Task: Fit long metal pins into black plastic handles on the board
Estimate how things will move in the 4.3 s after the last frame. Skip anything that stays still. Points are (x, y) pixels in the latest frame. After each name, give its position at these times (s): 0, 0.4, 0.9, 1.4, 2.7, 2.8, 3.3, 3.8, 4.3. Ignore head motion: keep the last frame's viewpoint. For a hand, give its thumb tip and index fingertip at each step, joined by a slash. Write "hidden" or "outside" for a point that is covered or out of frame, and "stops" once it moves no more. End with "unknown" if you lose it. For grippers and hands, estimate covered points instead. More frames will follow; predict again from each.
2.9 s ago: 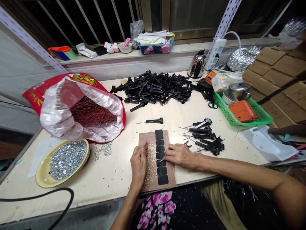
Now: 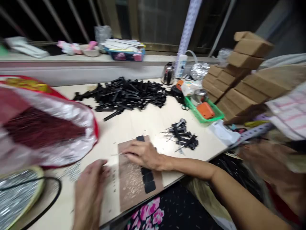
black plastic handle with long metal pin: (128, 153) (124, 156) (124, 155) (126, 155) (124, 156) (125, 157) (127, 157) (135, 151) hidden
left hand: (104, 160)/(104, 163) (107, 159)/(108, 159) (109, 161)/(109, 157) (112, 159)/(112, 158) (113, 156)/(113, 159) (114, 157)/(114, 159) (118, 158)/(117, 161) (120, 152)/(124, 153) (132, 157)/(131, 147)
right hand: (127, 156)/(122, 155) (125, 159)/(119, 159) (124, 157)/(121, 156) (125, 155)/(127, 156) (123, 155)/(125, 158) (124, 156)/(125, 156) (125, 156)/(128, 160) (133, 151)/(134, 152) (148, 155)/(148, 157)

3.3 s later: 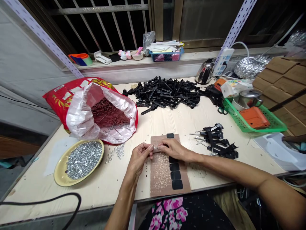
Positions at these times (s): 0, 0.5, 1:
black plastic handle with long metal pin: (161, 147) (169, 144) hidden
left hand: (155, 146)/(153, 149) (158, 142)/(159, 143) (164, 149)/(163, 139)
right hand: (160, 146)/(161, 150) (167, 144)/(167, 145) (180, 150)/(178, 153)

